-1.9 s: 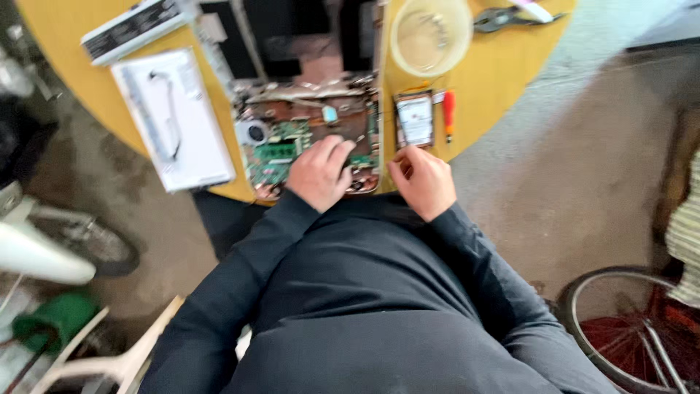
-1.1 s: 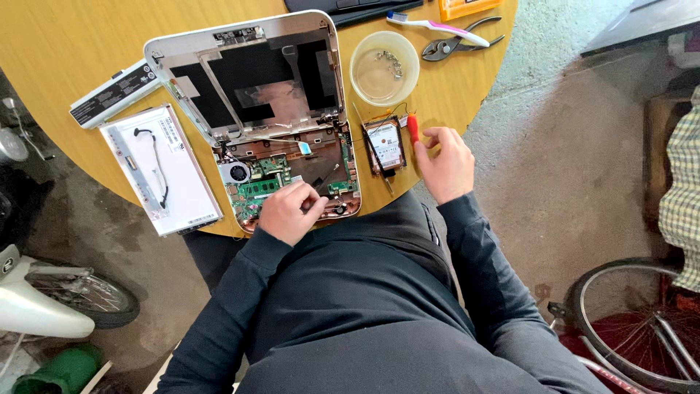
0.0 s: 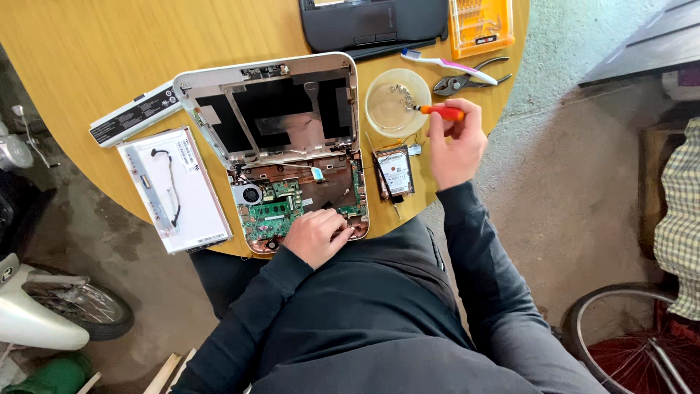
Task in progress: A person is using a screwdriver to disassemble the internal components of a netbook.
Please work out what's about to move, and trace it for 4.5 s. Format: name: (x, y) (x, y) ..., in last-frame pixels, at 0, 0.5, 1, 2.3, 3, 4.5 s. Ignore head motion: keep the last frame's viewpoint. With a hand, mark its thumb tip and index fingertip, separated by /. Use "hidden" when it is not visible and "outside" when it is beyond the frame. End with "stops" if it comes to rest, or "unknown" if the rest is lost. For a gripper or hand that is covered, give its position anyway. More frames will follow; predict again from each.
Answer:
red and orange screwdriver: (441, 112) (430, 109) (427, 110) (382, 220) (380, 222) (379, 312)
left hand: (350, 227)/(339, 232) (348, 226)/(337, 232) (348, 227)/(338, 232) (343, 233)/(344, 225) (343, 235)/(343, 227) (332, 318)/(337, 310)
right hand: (435, 114)/(449, 103) (427, 110)/(435, 101) (424, 110)/(430, 101) (385, 220)/(395, 208) (381, 223)/(391, 211) (392, 322)/(415, 306)

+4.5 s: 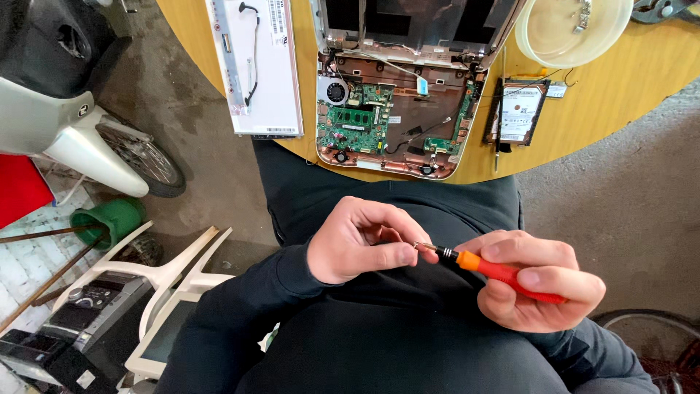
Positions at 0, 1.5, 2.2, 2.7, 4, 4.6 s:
red and orange screwdriver: (494, 270) (477, 213) (550, 108) (640, 30) outside outside
left hand: (416, 255)/(423, 248) (443, 203)/(443, 215) (444, 178)/(446, 180) (418, 175)/(426, 169) (422, 185)/(425, 175) (422, 185)/(426, 175)
right hand: (497, 286)/(537, 279) (441, 208)/(441, 211) (521, 98)/(527, 99) (628, 21)/(618, 11) outside outside

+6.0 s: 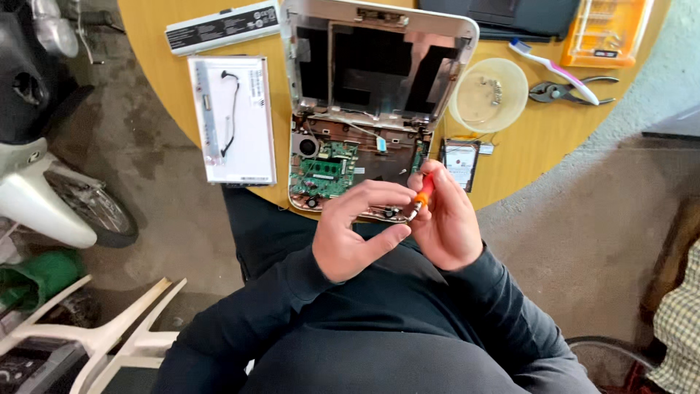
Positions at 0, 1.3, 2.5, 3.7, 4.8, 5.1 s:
red and orange screwdriver: (424, 193) (446, 232) (453, 278) (449, 219) (423, 220) (422, 218)
left hand: (412, 228)/(413, 200) (379, 250)/(376, 249) (383, 253)/(379, 254) (391, 205)/(399, 183) (385, 198)/(381, 194) (385, 197)/(386, 188)
right hand: (439, 170)/(424, 166) (440, 231)/(456, 218) (426, 281)/(464, 270) (431, 203)/(442, 212) (405, 208)/(414, 213) (404, 208)/(414, 211)

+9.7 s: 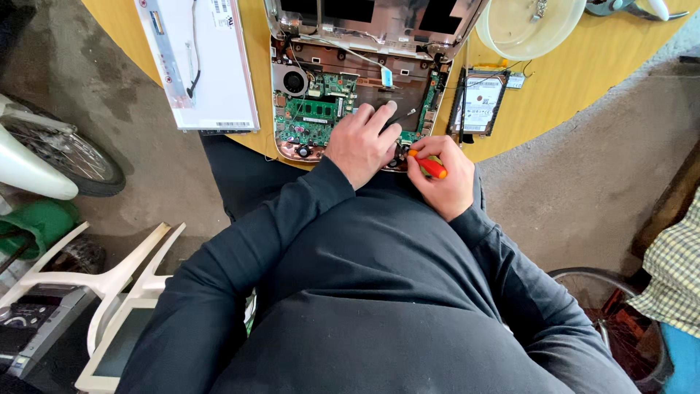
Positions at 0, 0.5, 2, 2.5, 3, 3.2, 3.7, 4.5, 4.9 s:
red and orange screwdriver: (430, 165) (430, 164) (396, 151) (396, 154) (394, 151) (392, 149) (400, 150) stops
right hand: (409, 155)/(420, 158) (409, 154)/(421, 158) (404, 152)/(414, 160) (400, 157)/(413, 158) (404, 159)/(412, 166) (397, 158)/(406, 168) (409, 156)/(415, 159) (397, 152)/(414, 155) (395, 156)/(399, 147)

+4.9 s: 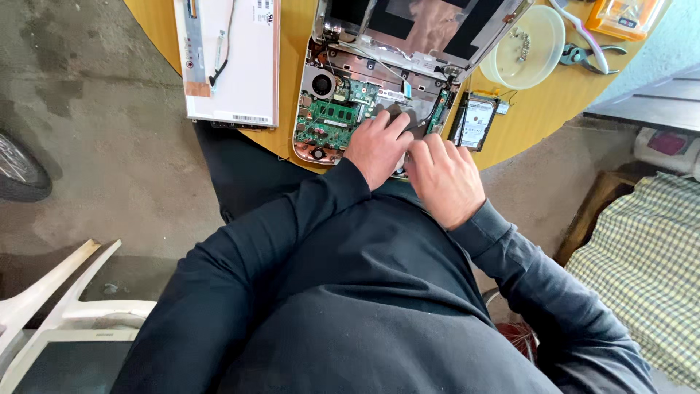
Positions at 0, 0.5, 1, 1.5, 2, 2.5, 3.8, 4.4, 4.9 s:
red and orange screwdriver: (416, 157) (417, 160) (419, 163) (414, 155) (416, 156) (415, 156) (425, 163) (433, 162) (435, 161)
right hand: (411, 161)/(416, 152) (413, 164)/(422, 157) (422, 165)/(421, 160) (415, 156)/(427, 161) (420, 160)/(430, 159) (422, 161)/(430, 167) (421, 163)/(417, 156) (426, 161)/(427, 155) (416, 156)/(425, 156)

